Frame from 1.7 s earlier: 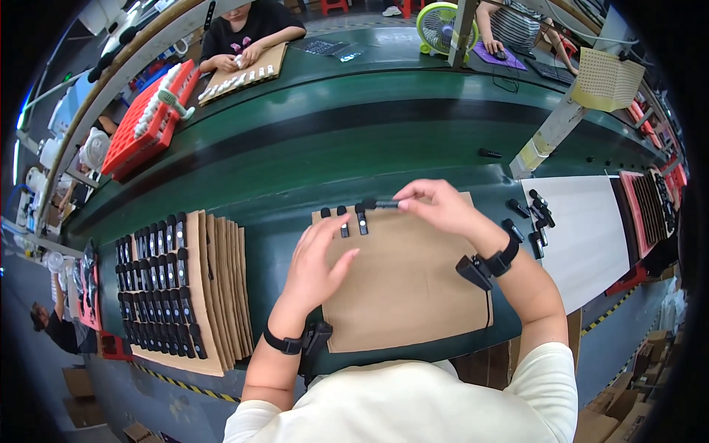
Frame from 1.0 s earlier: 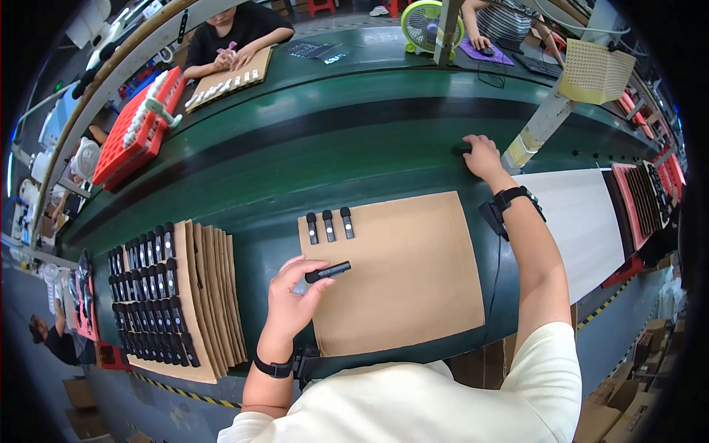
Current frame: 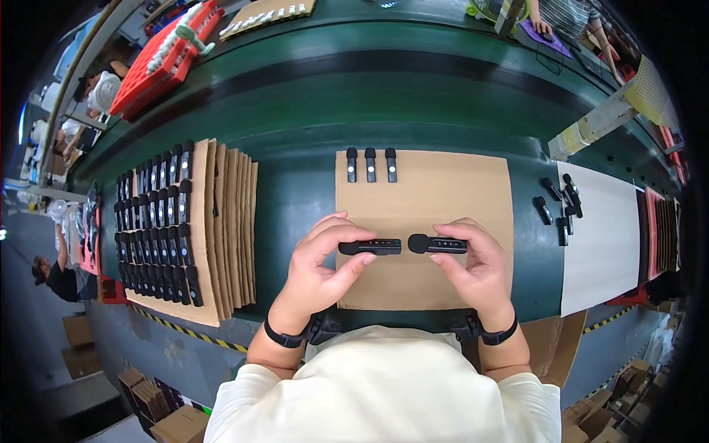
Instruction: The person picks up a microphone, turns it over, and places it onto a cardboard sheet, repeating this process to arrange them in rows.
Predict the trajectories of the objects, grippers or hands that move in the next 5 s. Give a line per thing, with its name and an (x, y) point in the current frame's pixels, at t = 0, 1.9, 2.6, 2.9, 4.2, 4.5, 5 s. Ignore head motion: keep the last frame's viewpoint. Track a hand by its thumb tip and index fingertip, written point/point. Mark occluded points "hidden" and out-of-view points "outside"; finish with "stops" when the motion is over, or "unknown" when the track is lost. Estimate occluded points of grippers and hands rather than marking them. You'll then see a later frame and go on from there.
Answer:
black clip-on microphone: (370, 247) (378, 247) (394, 240) (394, 232) (407, 226) (413, 227) (432, 172)
black clip-on microphone: (438, 244) (433, 248) (412, 240) (411, 232) (409, 164) stops
left hand: (372, 258)/(369, 238) (376, 254)/(383, 237) (387, 248)/(394, 230) (391, 240)/(396, 221) (408, 236)/(411, 224) (411, 240)/(415, 219) (391, 261)/(398, 219)
right hand: (432, 259)/(438, 236) (439, 259)/(442, 235) (420, 248)/(415, 230) (418, 240)/(417, 227) (414, 244)/(401, 221) (420, 244)/(404, 217) (436, 194)/(429, 160)

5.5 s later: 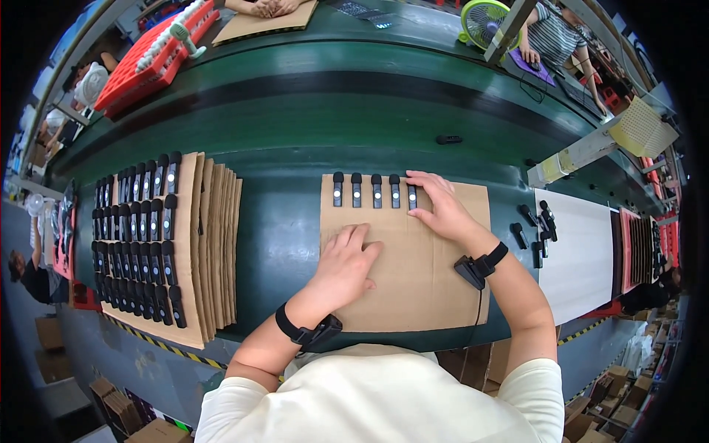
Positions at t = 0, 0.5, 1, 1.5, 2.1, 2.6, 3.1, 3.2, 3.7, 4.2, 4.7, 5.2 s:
black clip-on microphone: (449, 140) (449, 140) (427, 135) (422, 198) (407, 292) (408, 288) (420, 248) (430, 225) (431, 207) (431, 193) stops
black clip-on microphone: hidden (520, 162) (520, 162) (520, 162) (520, 162) (520, 162) (520, 162) (520, 162) (520, 162) (520, 162) (454, 141) (450, 264)
right hand: (415, 214)/(411, 182) (414, 213)/(413, 178) (431, 145)/(430, 126) (426, 210)/(423, 194) (403, 290)/(404, 269) (404, 286)/(408, 266) (417, 254)/(421, 237) (431, 230)/(432, 217) (435, 226)/(433, 217) (437, 198)/(439, 185) (455, 148)/(455, 138) (411, 269)/(412, 246)

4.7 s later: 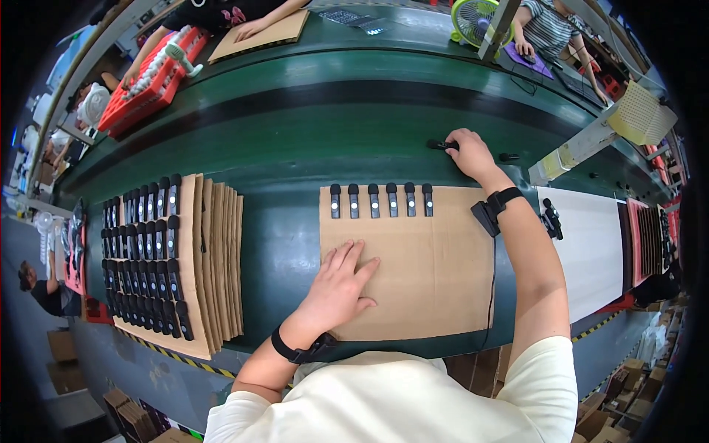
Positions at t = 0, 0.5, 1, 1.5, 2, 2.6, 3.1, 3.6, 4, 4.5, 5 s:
black clip-on microphone: (443, 145) (399, 284) (394, 320) (398, 310) (420, 253) (443, 210) (442, 199) stops
black clip-on microphone: (508, 157) (508, 157) (508, 157) (508, 157) (508, 157) (508, 157) (508, 157) (430, 144) (406, 260) (397, 314) (398, 308)
left hand: (368, 301)/(376, 260) (378, 287)/(379, 254) (378, 306)/(383, 288) (378, 299)/(380, 284) (380, 292)/(384, 254) (365, 304)/(379, 261) (365, 305)/(378, 262) (367, 295)/(373, 257) (377, 281)/(374, 245) (381, 300)/(382, 281) (384, 299)/(384, 285)
right hand: (450, 150)/(450, 140) (405, 278)/(405, 256) (395, 305)/(399, 281) (398, 300)/(402, 283) (426, 255)/(424, 240) (448, 228)/(447, 219) (452, 197)/(451, 184) (437, 151)/(436, 141) (421, 258)/(417, 238) (406, 297)/(405, 278) (400, 295)/(404, 277)

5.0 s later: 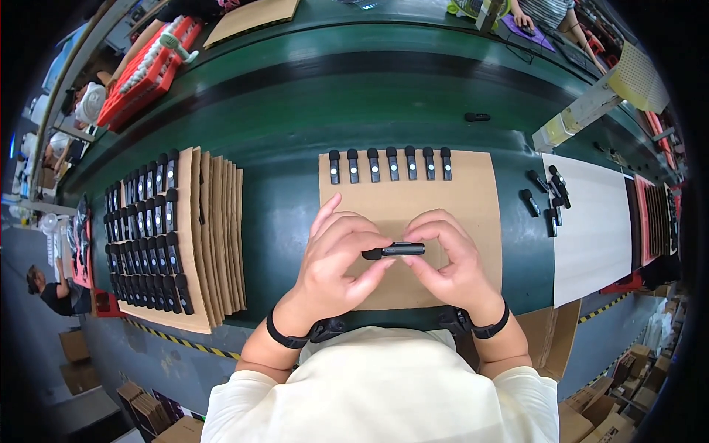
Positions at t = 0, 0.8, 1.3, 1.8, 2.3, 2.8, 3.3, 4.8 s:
black clip-on microphone: (393, 250) (460, 185) (465, 177) (461, 165) stops
black clip-on microphone: (477, 116) (477, 116) (477, 116) (477, 116) (422, 99) (403, 219) (403, 257) (497, 175)
left hand: (387, 262)/(386, 245) (379, 265)/(384, 227) (370, 273)/(380, 230) (370, 274)/(380, 231) (374, 266)/(377, 228) (381, 250)/(383, 218) (380, 265)/(384, 244) (374, 277)/(387, 233)
right hand: (404, 258)/(408, 237) (463, 196)/(461, 184) (470, 196)/(469, 187) (462, 156)/(461, 142) (427, 120)/(425, 109) (405, 242)/(399, 219) (403, 263)/(402, 242) (480, 195)/(481, 183)

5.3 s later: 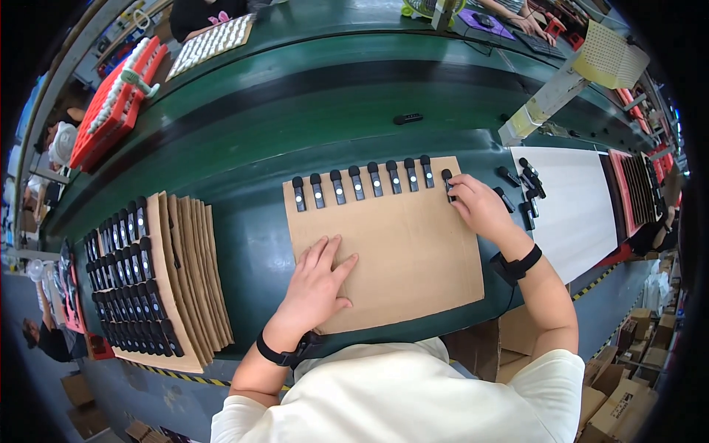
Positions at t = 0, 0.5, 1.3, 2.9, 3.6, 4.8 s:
black clip-on microphone: (449, 185) (444, 169) hidden hidden (446, 168) (446, 168)
black clip-on microphone: (408, 119) (408, 119) (336, 150) (315, 273) (304, 324) (380, 339)
black clip-on microphone: hidden (487, 114) (487, 114) (474, 267) (364, 314) (437, 325)
right hand: (457, 205)/(455, 195) (453, 186)/(450, 173) (353, 158)/(355, 150) (450, 276)/(448, 255) (375, 312)/(373, 296) (430, 318)/(443, 305)

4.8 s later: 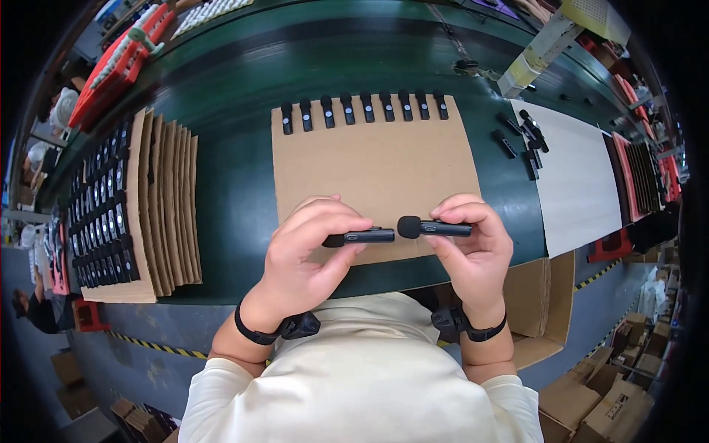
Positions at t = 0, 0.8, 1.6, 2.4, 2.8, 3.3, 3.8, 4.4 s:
black clip-on microphone: (359, 237) (311, 194) (298, 170) (294, 160) stops
black clip-on microphone: (434, 228) (312, 184) (313, 163) (313, 155) stops
black clip-on microphone: (466, 64) (466, 64) (466, 64) (466, 64) (466, 64) (466, 64) (466, 64) (353, 59)
black clip-on microphone: hidden hidden (438, 55) (438, 55) (438, 55) (438, 55) (447, 47) (489, 116)
left hand: (355, 246)/(363, 225) (298, 209)/(296, 176) (297, 197)/(295, 180) (295, 187)/(293, 165) (292, 184)/(286, 163) (283, 147)/(276, 125) (353, 28)/(348, 32) (344, 71)/(337, 63)
right hand: (425, 239)/(441, 217) (333, 199)/(313, 173) (333, 189)/(321, 177) (331, 184)/(323, 167) (384, 139)/(378, 134) (492, 68)/(496, 66) (462, 73)/(460, 66) (481, 166)/(490, 149)

